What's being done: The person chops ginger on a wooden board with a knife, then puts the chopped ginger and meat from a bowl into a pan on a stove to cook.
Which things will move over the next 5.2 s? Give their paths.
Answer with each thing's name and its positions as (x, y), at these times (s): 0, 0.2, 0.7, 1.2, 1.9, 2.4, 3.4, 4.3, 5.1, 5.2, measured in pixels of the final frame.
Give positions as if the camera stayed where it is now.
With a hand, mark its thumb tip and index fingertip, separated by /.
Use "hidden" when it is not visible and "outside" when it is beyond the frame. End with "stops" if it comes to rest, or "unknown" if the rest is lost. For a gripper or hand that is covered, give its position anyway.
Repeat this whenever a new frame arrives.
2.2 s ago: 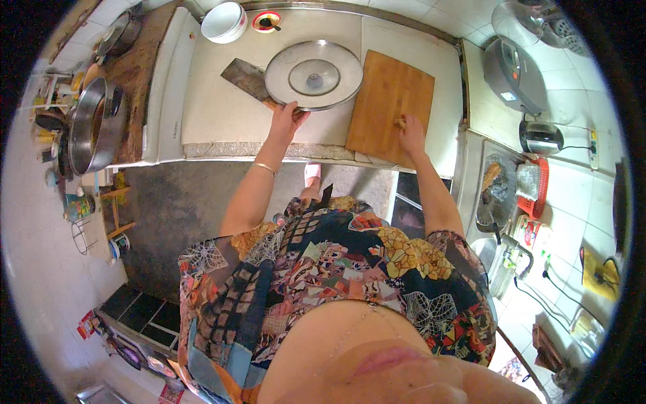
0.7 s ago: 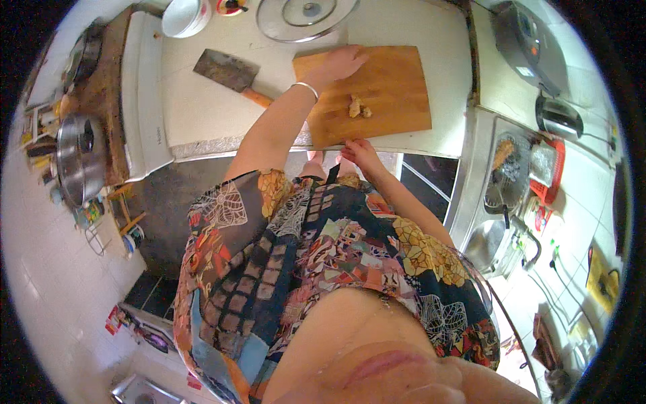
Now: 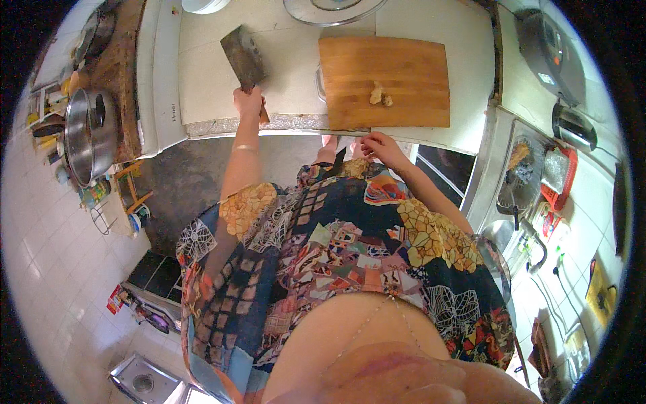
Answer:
cleaver with wooden handle: (245, 63) (269, 74) (455, 101) (461, 113) (454, 106) (437, 112) (426, 123) (448, 128) (437, 124) (453, 123)
ginger pieces: (380, 96) (380, 96) (380, 96) (377, 96) (386, 100) (368, 94) (364, 110) (426, 117) (450, 121) (450, 121)
left hand: (258, 90)/(249, 88) (287, 111)/(288, 109) (418, 151)/(414, 152) (359, 97)/(352, 84) (385, 105)/(386, 95) (343, 97)/(336, 86) (322, 118)/(323, 108) (361, 121)/(362, 111) (320, 106)/(323, 99) (298, 111)/(301, 107)
right hand: (365, 141)/(360, 143) (341, 133)/(338, 136) (424, 124)/(414, 119) (432, 120)/(432, 119) (439, 127)/(443, 118) (428, 147)/(435, 138) (405, 167)/(410, 171) (429, 164)/(428, 180) (415, 168)/(416, 175) (417, 174)/(418, 175)

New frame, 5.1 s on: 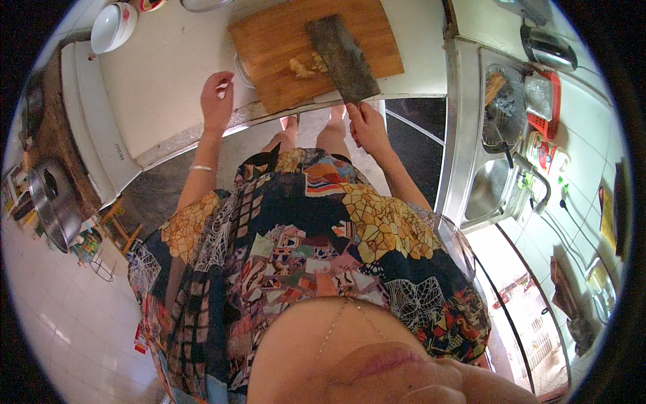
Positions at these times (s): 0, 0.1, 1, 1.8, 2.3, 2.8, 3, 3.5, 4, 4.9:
cleaver with wooden handle: (344, 62) (360, 55) (361, 46) (362, 65) (311, 58) (304, 40) (295, 38) (277, 53) (272, 52) (263, 51)
ginger pieces: (307, 67) (307, 67) (307, 67) (307, 67) (279, 76) (258, 81) (260, 85) (267, 72) (269, 71) (276, 71)
left hand: (230, 83)/(230, 75) (210, 97)/(212, 92) (220, 121)/(221, 117) (277, 95)/(279, 76) (274, 84)/(278, 59) (274, 77)/(265, 61) (285, 80)/(260, 70) (291, 76)/(279, 69) (290, 76)/(281, 68) (283, 75)/(273, 65)
right hand: (348, 110)/(353, 117) (348, 118)/(352, 118) (359, 99)/(360, 116) (366, 104)/(367, 123) (337, 104)/(345, 111) (335, 67)/(339, 56) (333, 55)/(336, 46) (327, 64)/(326, 56) (316, 61)/(319, 54) (303, 65)/(307, 55)

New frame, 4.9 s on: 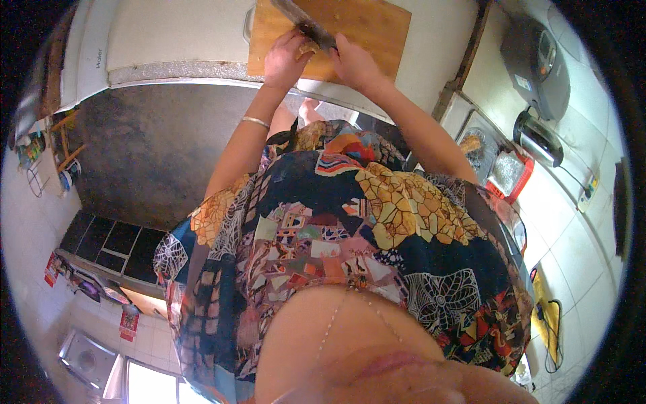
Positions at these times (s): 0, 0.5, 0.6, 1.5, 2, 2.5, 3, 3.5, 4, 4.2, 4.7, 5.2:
cleaver with wooden handle: (306, 22) (324, 23) (324, 21) (305, 18) (303, 22) (305, 26) (311, 20) (323, 17) (329, 11) (332, 13) (295, 42) (291, 29)
ginger pieces: (308, 44) (314, 42) (314, 42) (314, 42) (317, 38) (324, 38) (329, 33) (321, 37) stops
left hand: (309, 51)/(307, 38) (437, 120)/(457, 99) (380, 68)/(386, 41) (314, 52)/(309, 45) (313, 53)/(308, 46) (310, 52)/(306, 47) (312, 46)/(310, 41) (310, 60)/(300, 38) (261, 68)/(245, 62) (259, 66)/(246, 62) (243, 92)/(236, 90) (254, 72)/(239, 78)
right hand: (332, 52)/(339, 47) (346, 49)/(354, 44) (348, 47)/(355, 42) (335, 49)/(341, 44) (330, 58)/(335, 50) (331, 61)/(338, 57) (337, 54)/(343, 47) (354, 44)/(359, 38) (362, 41)/(366, 35) (359, 46)/(362, 38) (336, 63)/(339, 57) (332, 49)/(336, 42)

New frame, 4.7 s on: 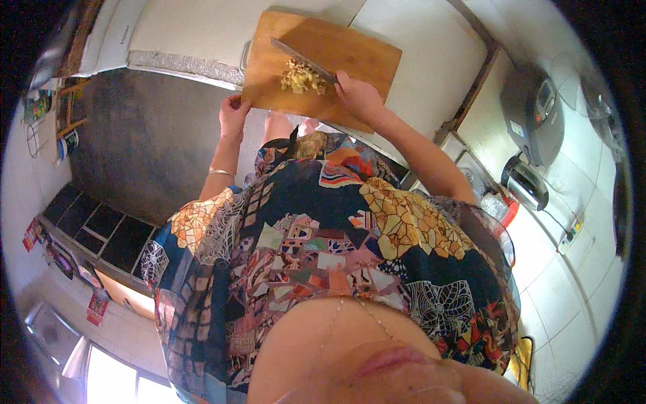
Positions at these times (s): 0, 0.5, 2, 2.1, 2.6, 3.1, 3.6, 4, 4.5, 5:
cleaver with wooden handle: (305, 62) (303, 50) (322, 34) (322, 35) (346, 31) (328, 32) (339, 28) (327, 31) (325, 36) (334, 29)
left hand: (249, 102)/(243, 99) (262, 84)/(247, 88) (242, 144)/(241, 147) (240, 144)/(239, 146) (238, 140)/(236, 143) (234, 137)/(232, 140) (243, 146)/(241, 147) (251, 154)/(250, 156) (252, 167)/(251, 169) (250, 167)/(248, 170)
right hand: (340, 87)/(343, 82) (338, 74)/(342, 68) (347, 61)/(352, 57) (346, 65)/(352, 60) (363, 63)/(370, 58) (338, 60)/(344, 56) (361, 51)/(367, 44) (356, 56)/(360, 49) (350, 66)/(356, 62) (363, 54)/(365, 46)

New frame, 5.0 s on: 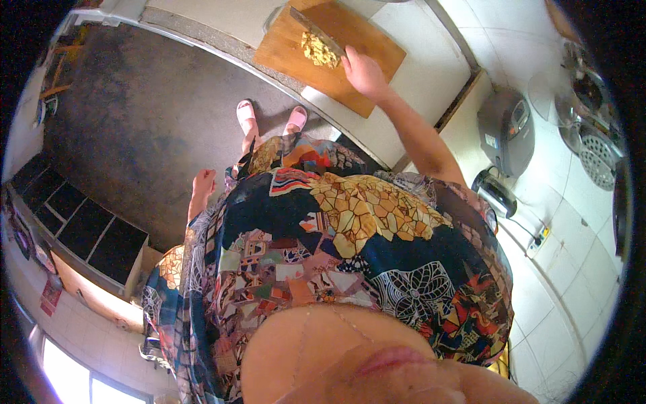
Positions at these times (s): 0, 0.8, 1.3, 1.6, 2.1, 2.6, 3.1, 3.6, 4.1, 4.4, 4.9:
cleaver with wooden handle: (318, 33) (315, 34) (322, 29) (319, 31) (309, 33) (315, 36) (312, 40) (334, 30) (320, 30) (311, 28) (316, 26)
left hand: (214, 171)/(212, 174) (217, 173)/(217, 176) (219, 176)/(218, 179) (222, 177)/(221, 180) (222, 178)/(221, 181) (231, 186)/(231, 188) (240, 192)/(241, 195) (234, 189)/(236, 191) (229, 183)/(230, 185) (225, 185)/(226, 187) (222, 178)/(223, 181)
right hand: (343, 60)/(346, 52) (336, 62)/(342, 56) (344, 56)/(349, 51) (340, 57)/(346, 53) (332, 60)/(338, 55) (333, 58)/(341, 59) (329, 59)/(337, 59) (351, 52)/(358, 49) (340, 48)/(348, 47) (332, 51)/(341, 51) (333, 49)/(341, 47)

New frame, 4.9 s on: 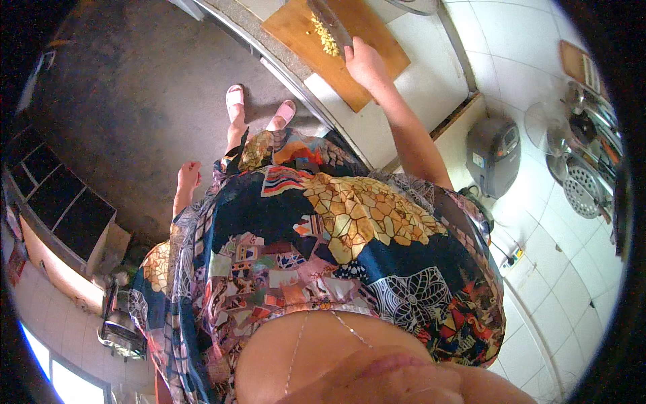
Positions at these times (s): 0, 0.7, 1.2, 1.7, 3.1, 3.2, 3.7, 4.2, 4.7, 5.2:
cleaver with wooden handle: (331, 23) (336, 23) (332, 31) (346, 32) (359, 38) (365, 42) (342, 39) (336, 40) (340, 24) (357, 37)
left hand: (199, 163)/(200, 167) (200, 161)/(200, 164) (200, 159)/(200, 163) (240, 42)/(237, 38) (163, 144)/(163, 145) (167, 145)/(167, 148) (193, 126)/(193, 124) (188, 142)/(188, 144) (192, 149)/(188, 148) (189, 142)/(193, 144)
right hand: (342, 49)/(350, 49) (350, 48)/(357, 51) (344, 57)/(351, 60) (350, 62)/(357, 62) (367, 69)/(373, 68) (367, 72)/(373, 70) (347, 72)/(353, 69) (339, 71)/(346, 64) (360, 57)/(363, 50) (364, 74)/(369, 70)

